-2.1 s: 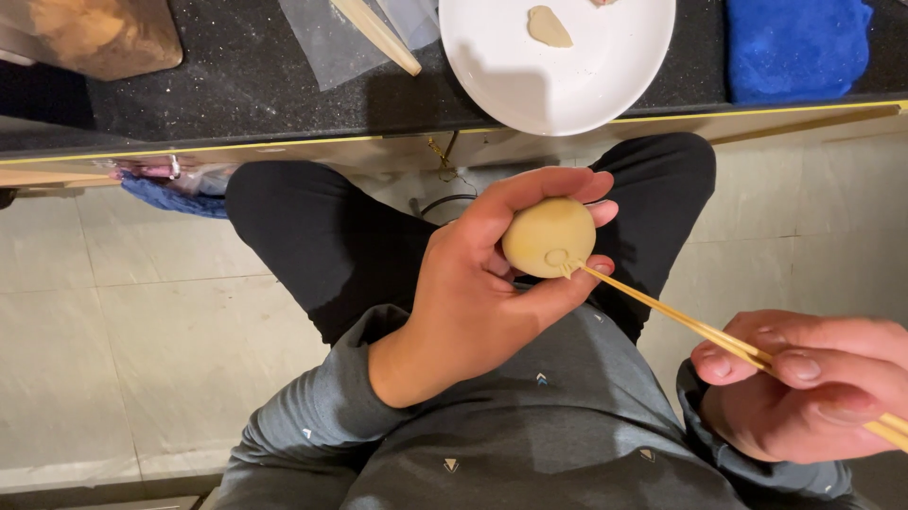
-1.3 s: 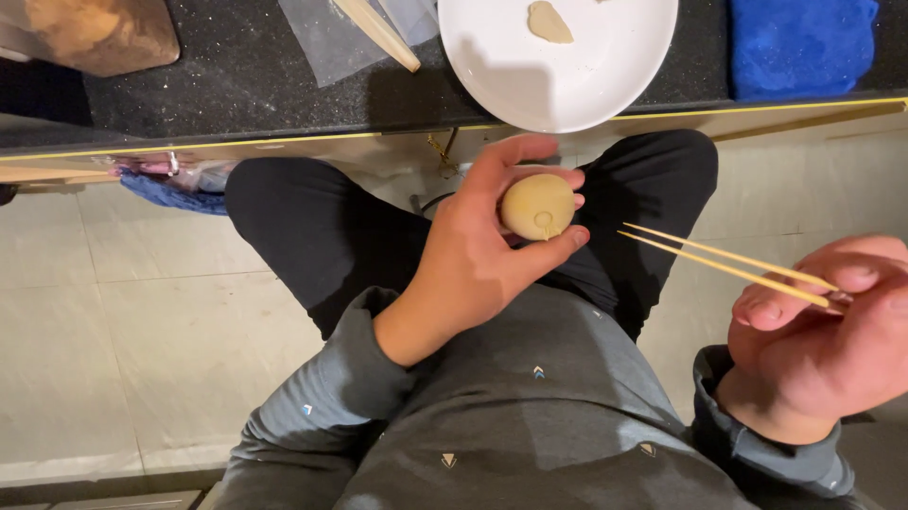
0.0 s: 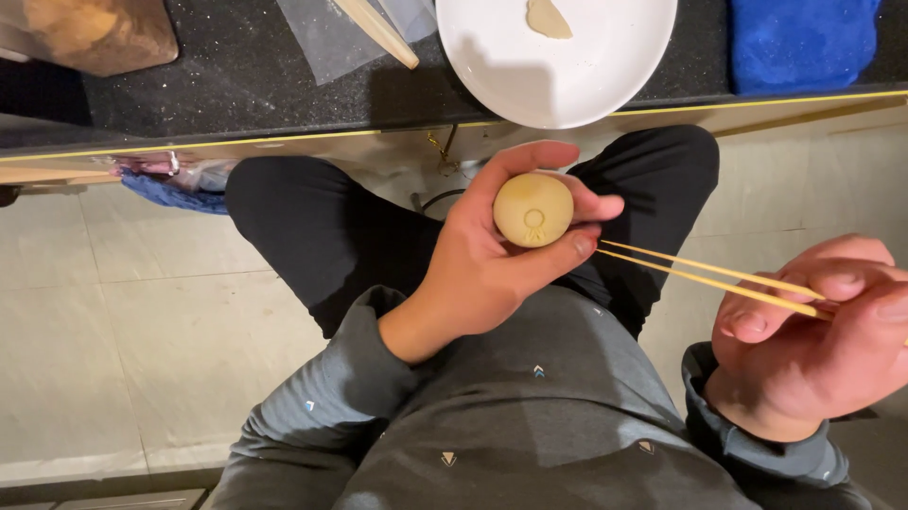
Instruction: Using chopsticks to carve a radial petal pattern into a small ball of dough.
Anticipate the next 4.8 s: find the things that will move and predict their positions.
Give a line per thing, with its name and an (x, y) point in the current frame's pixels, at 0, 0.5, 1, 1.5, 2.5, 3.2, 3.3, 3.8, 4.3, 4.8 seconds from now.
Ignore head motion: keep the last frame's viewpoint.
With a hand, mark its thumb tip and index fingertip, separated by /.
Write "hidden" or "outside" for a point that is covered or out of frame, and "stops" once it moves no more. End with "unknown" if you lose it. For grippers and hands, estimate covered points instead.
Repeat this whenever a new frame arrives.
yellow dough ball: (533, 210) (559, 223) (541, 227) (537, 231) (549, 174) (558, 188) (557, 191) (561, 204) stops
pair of wooden chopsticks: (776, 293) (774, 293) (758, 310) (745, 330) (779, 301) (777, 315) (774, 313) (766, 331) stops
left hand: (590, 242)/(580, 157) (494, 157)/(605, 159) (517, 169)/(585, 175) (489, 158)/(570, 173) (516, 153)/(558, 129) (482, 158)/(566, 116) (479, 165)/(570, 120) (479, 174)/(576, 126) stops
right hand: (900, 288)/(825, 279) (892, 289)/(822, 288) (880, 312)/(780, 312) (859, 353)/(804, 322) (884, 315)/(771, 314) (871, 329)/(817, 305) (866, 331)/(823, 310) (843, 337)/(799, 313) (837, 332)/(803, 316) (826, 326)/(793, 311)

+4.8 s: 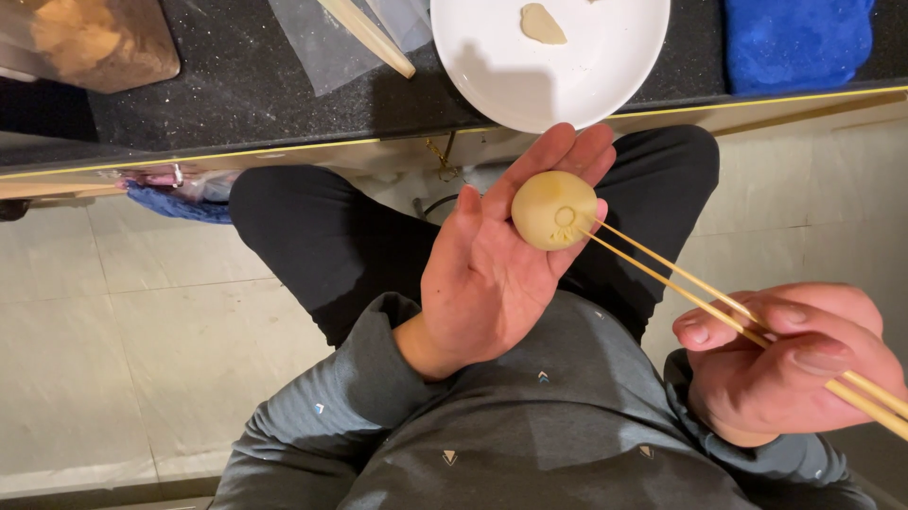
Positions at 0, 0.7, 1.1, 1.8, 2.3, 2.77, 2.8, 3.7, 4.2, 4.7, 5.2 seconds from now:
yellow dough ball: (553, 210) (547, 208) (543, 213) (541, 213) (541, 211) (538, 210) stops
pair of wooden chopsticks: (759, 331) (754, 333) (752, 317) (745, 316) (740, 315) (738, 318) (738, 318) (739, 319) (737, 320) (736, 324) (737, 330)
left hand: (473, 186)/(566, 133) (466, 188)/(557, 130) (465, 193)/(555, 144) (464, 193)/(552, 142) (463, 192)/(551, 141) (461, 193)/(547, 140) stops
right hand: (821, 327)/(788, 311) (831, 333)/(791, 319) (845, 305)/(777, 313) (824, 303)/(724, 319) (812, 301)/(728, 315) (799, 304)/(732, 311) (799, 304)/(730, 312) (801, 303)/(724, 320) (788, 299)/(722, 319) (785, 314)/(741, 308) (749, 297)/(747, 330)

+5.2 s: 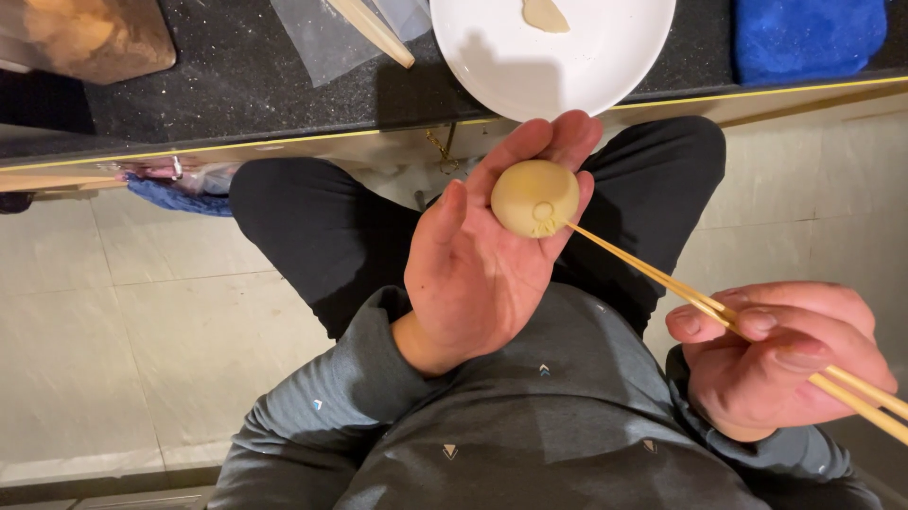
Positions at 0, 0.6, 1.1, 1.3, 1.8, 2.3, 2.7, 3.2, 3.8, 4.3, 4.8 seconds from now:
yellow dough ball: (535, 198) (534, 197) (543, 195) (556, 197) (550, 199) (530, 202) (525, 197) stops
pair of wooden chopsticks: (742, 326) (835, 248) (861, 154) outside (855, 251) (749, 317) (738, 323) (728, 338) (723, 338) (720, 336) (742, 339)
left hand: (460, 183)/(545, 128) (471, 174)/(547, 124) (505, 171)/(561, 125) (525, 174)/(566, 125) (520, 159)/(576, 134) (484, 145)/(569, 138) (476, 151)/(554, 116) (480, 157)/(553, 123) (478, 157)/(548, 126) (478, 158)/(546, 127) (486, 160)/(530, 107)
right hand: (754, 293)/(752, 326) (874, 236)/(856, 272) (894, 131)/(873, 137) outside/(886, 138) outside/(864, 234) (809, 315)/(743, 300) (774, 307)/(730, 303) (761, 326)/(722, 306) (748, 331)/(713, 307) (740, 328)/(705, 306) (724, 301)/(754, 317)

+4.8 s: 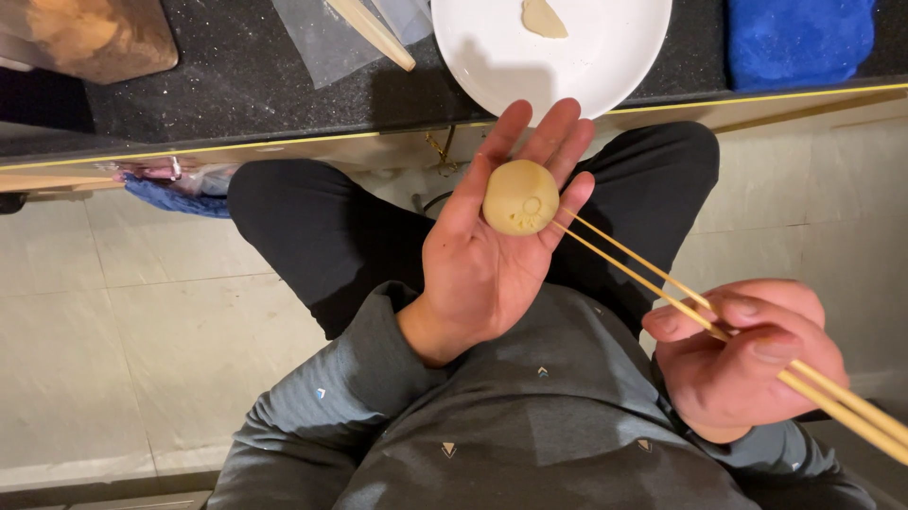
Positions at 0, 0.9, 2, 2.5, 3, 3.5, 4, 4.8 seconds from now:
pair of wooden chopsticks: (735, 336) (728, 304) (721, 302) (716, 304) (716, 305) (715, 305) (714, 307) (714, 313)
left hand: (484, 160)/(528, 108) (481, 153)/(541, 134) (479, 153)/(531, 145) (478, 154)/(525, 160) stops
right hand: (718, 299)/(747, 314) (764, 291)/(720, 290) (751, 285)/(707, 290) (746, 285)/(703, 292) (746, 286)/(705, 290) (741, 283)/(694, 311) (740, 286)/(702, 306) (745, 298)/(691, 300)

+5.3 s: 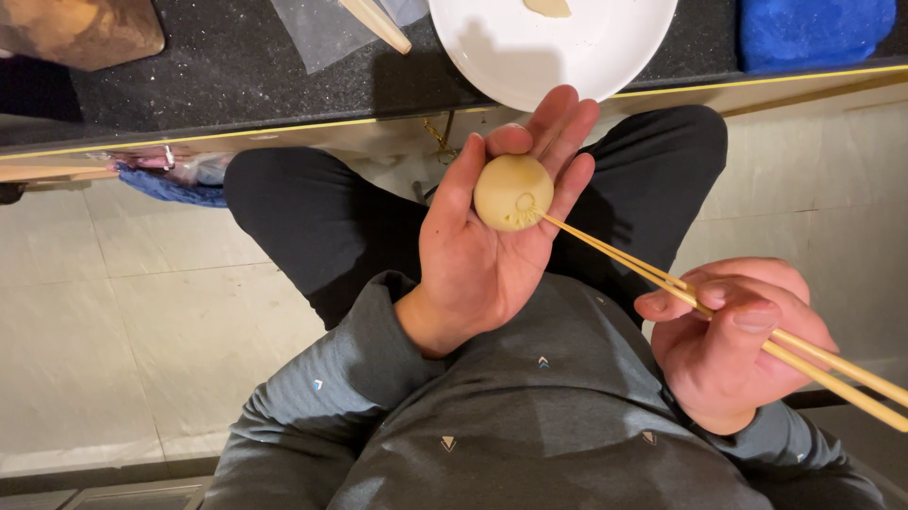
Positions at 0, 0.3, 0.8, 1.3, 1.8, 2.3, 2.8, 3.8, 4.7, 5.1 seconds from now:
yellow dough ball: (514, 193) (513, 194) (513, 182) (527, 182) (537, 181) (523, 184) stops
pair of wooden chopsticks: (722, 315) (723, 317) (907, 138) outside (899, 214) (737, 333) (726, 328) (719, 329) (731, 306) (726, 310)
left hand: (478, 139)/(525, 150) (478, 139)/(523, 150) (474, 133)/(542, 124) (492, 128)/(562, 118) (504, 128)/(569, 118) (496, 131)/(550, 123) (497, 132)/(549, 127) (493, 134)/(543, 135) (488, 140)/(540, 136) (489, 139)/(537, 140)
right hand: (759, 301)/(700, 303) (763, 304)/(700, 309) outside outside outside (755, 337)/(717, 304) (744, 324)/(705, 290) (733, 321)/(702, 290) (774, 288)/(710, 297) (760, 300)/(713, 294)

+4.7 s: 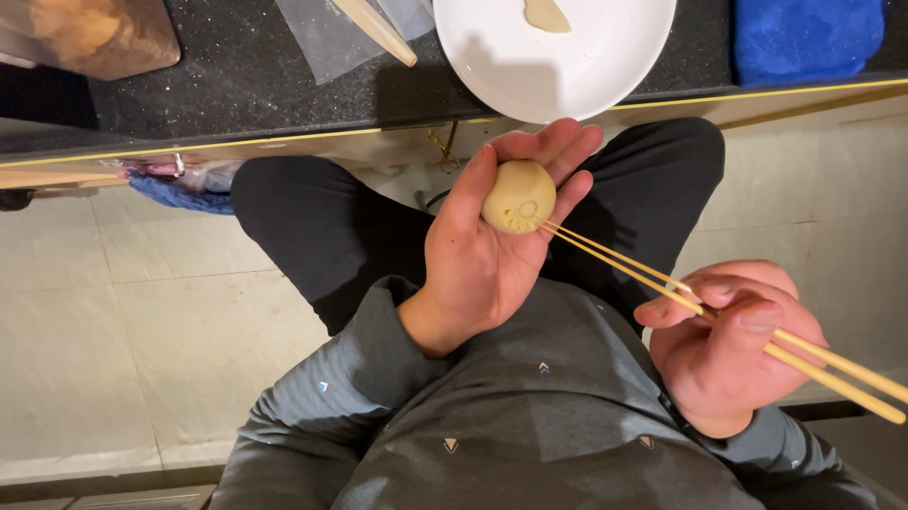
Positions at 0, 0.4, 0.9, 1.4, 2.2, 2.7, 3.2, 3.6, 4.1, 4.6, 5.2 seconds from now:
yellow dough ball: (518, 197) (518, 197) (517, 197) (514, 195) (513, 194) (513, 192) (513, 192) (514, 192) (515, 187) (537, 189) (533, 197)
pair of wooden chopsticks: (724, 315) (719, 318) (714, 317) (711, 316) (708, 319) (707, 326) (706, 334) (707, 338) (905, 170) outside (791, 322)
left hand: (487, 152)/(537, 149) (488, 151)/(534, 153) (486, 150)/(529, 155) (482, 151)/(523, 159) (480, 149)/(517, 157) (478, 147)/(517, 155) (480, 147)/(516, 156) (481, 145)/(520, 153) (477, 141)/(523, 146) (504, 146)/(558, 126) (505, 141)/(567, 135)
right hand: (764, 297)/(704, 306) (751, 308)/(706, 303) (744, 305)/(694, 299) (740, 303)/(689, 300) (733, 305)/(684, 297) (730, 311)/(682, 301) (722, 333)/(683, 311) (722, 339)/(683, 317) outside outside (828, 318)/(788, 297)

